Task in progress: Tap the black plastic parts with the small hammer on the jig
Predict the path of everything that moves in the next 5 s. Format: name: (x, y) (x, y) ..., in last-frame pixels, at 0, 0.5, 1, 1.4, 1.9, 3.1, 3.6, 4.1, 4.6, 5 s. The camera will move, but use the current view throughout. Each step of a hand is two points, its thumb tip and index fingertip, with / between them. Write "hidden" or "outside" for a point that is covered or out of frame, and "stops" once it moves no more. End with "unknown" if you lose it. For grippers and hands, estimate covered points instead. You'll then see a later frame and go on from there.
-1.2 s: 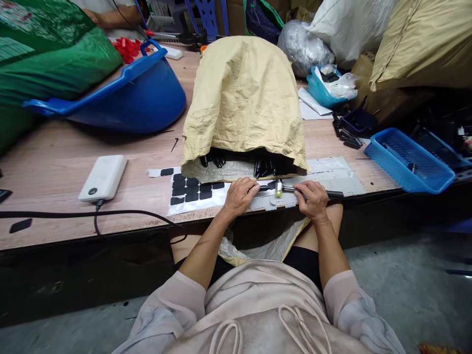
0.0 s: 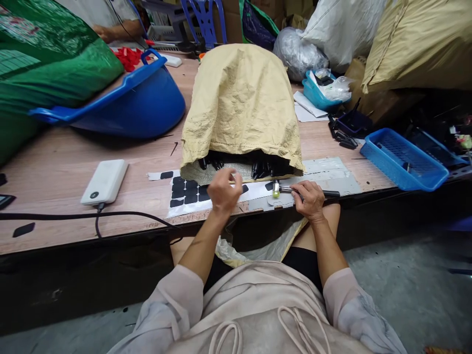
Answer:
black plastic part: hidden (214, 166) (223, 176) (259, 191) (259, 191) (258, 192) (269, 215) (270, 232) hidden hidden
black plastic part: hidden hidden hidden hidden hidden hidden hidden hidden (216, 163) (243, 184)
left hand: (234, 175)/(236, 177) (217, 171)/(216, 174) (226, 178)/(223, 176) (260, 195)/(259, 190) (260, 194)/(260, 190) (259, 196)/(258, 192) (269, 218)/(271, 213) (273, 238)/(277, 231) (220, 164)/(214, 163) (242, 186)/(241, 184)

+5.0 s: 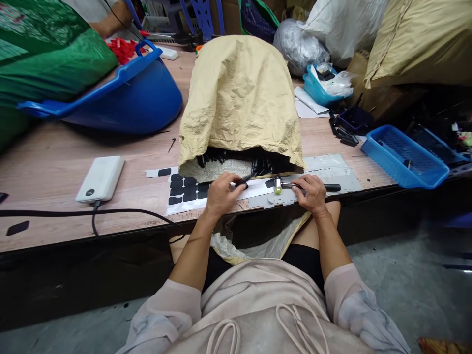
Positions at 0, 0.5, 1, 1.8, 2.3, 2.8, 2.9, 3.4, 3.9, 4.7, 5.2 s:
small hammer with yellow tip: (306, 186) (303, 187) (292, 193) (292, 189) (298, 188) (297, 189) (297, 190) (296, 194) (296, 194) (295, 195) (299, 200)
black plastic part: (243, 181) (254, 185) (255, 185) (254, 186) (255, 186) (255, 185) (255, 189) (263, 234) hidden hidden hidden
black plastic part: hidden hidden hidden hidden hidden hidden hidden hidden hidden (247, 167) (251, 192)
left hand: (242, 184)/(241, 181) (253, 189)/(253, 185) (255, 188)/(256, 183) (253, 190)/(255, 184) (251, 193)/(254, 183) (254, 189)/(253, 185) (254, 193)/(253, 189) (265, 236)/(266, 233) (270, 237)/(272, 237) (251, 169)/(250, 167) (247, 196)/(248, 191)
right hand: (293, 185)/(291, 183) (295, 185)/(290, 181) (282, 188)/(276, 184) (281, 183)/(276, 181) (286, 182)/(283, 181) (283, 184)/(282, 182) (283, 185)/(282, 183) (281, 188)/(282, 186) (281, 189)/(282, 186) (283, 192)/(282, 187) (295, 201)/(296, 198)

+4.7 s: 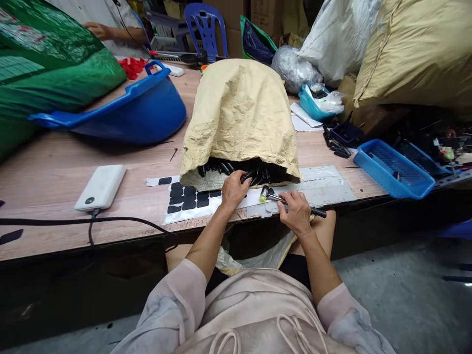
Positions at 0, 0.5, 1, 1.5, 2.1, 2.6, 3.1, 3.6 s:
small hammer with yellow tip: (293, 205) (297, 209) (282, 224) (281, 225) (275, 225) (288, 229) (285, 226) (285, 227)
black plastic part: (246, 177) (250, 201) (259, 202) (260, 201) (257, 201) (262, 200) (261, 203) hidden
left hand: (250, 179)/(249, 176) (246, 205)/(246, 200) (259, 204)/(261, 198) (261, 205)/(260, 200) (261, 205)/(260, 200) (260, 201)/(260, 199) (259, 206)/(259, 210) (255, 235)/(255, 230)
right hand: (280, 201)/(280, 196) (293, 210)/(294, 208) (282, 235)/(280, 222) (281, 237)/(279, 219) (276, 237)/(273, 218) (284, 228)/(285, 221) (287, 223)/(275, 235) (279, 225)/(272, 235)

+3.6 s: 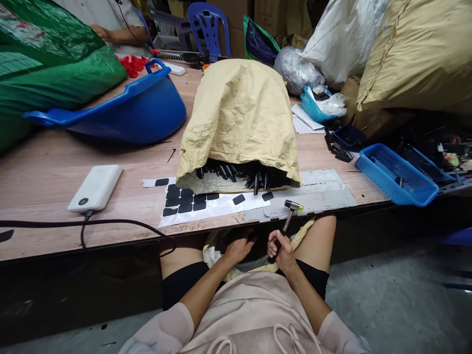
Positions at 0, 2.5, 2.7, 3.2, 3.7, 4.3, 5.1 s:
black plastic part: hidden (257, 205) (257, 205) (256, 205) (257, 240) hidden hidden
black plastic part: hidden hidden hidden hidden hidden (256, 181) (255, 204)
left hand: (253, 238)/(253, 234) (257, 208)/(257, 203) (256, 209)/(257, 203) (257, 208)/(256, 204) (257, 242)/(258, 237) (271, 195)/(264, 192) (255, 206)/(255, 202)

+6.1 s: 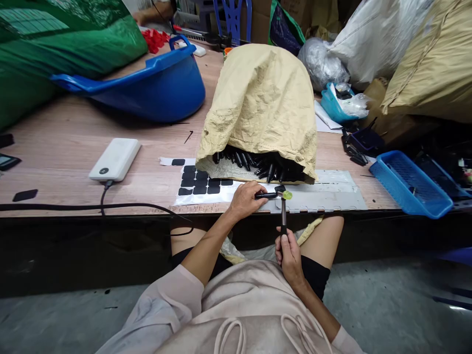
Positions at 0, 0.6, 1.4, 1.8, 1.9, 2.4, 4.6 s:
small hammer with yellow tip: (284, 223) (288, 227) (287, 226) (292, 228) (292, 229) (291, 227) (285, 223)
black plastic part: (265, 195) (264, 196) (261, 233) (269, 233) hidden hidden hidden
black plastic part: hidden hidden hidden hidden hidden (266, 172) (270, 195)
left hand: (264, 199)/(266, 194) (266, 199)/(266, 194) (263, 235)/(264, 230) (274, 231)/(275, 229) (274, 210)/(274, 207) (270, 176)/(265, 173) (270, 198)/(270, 194)

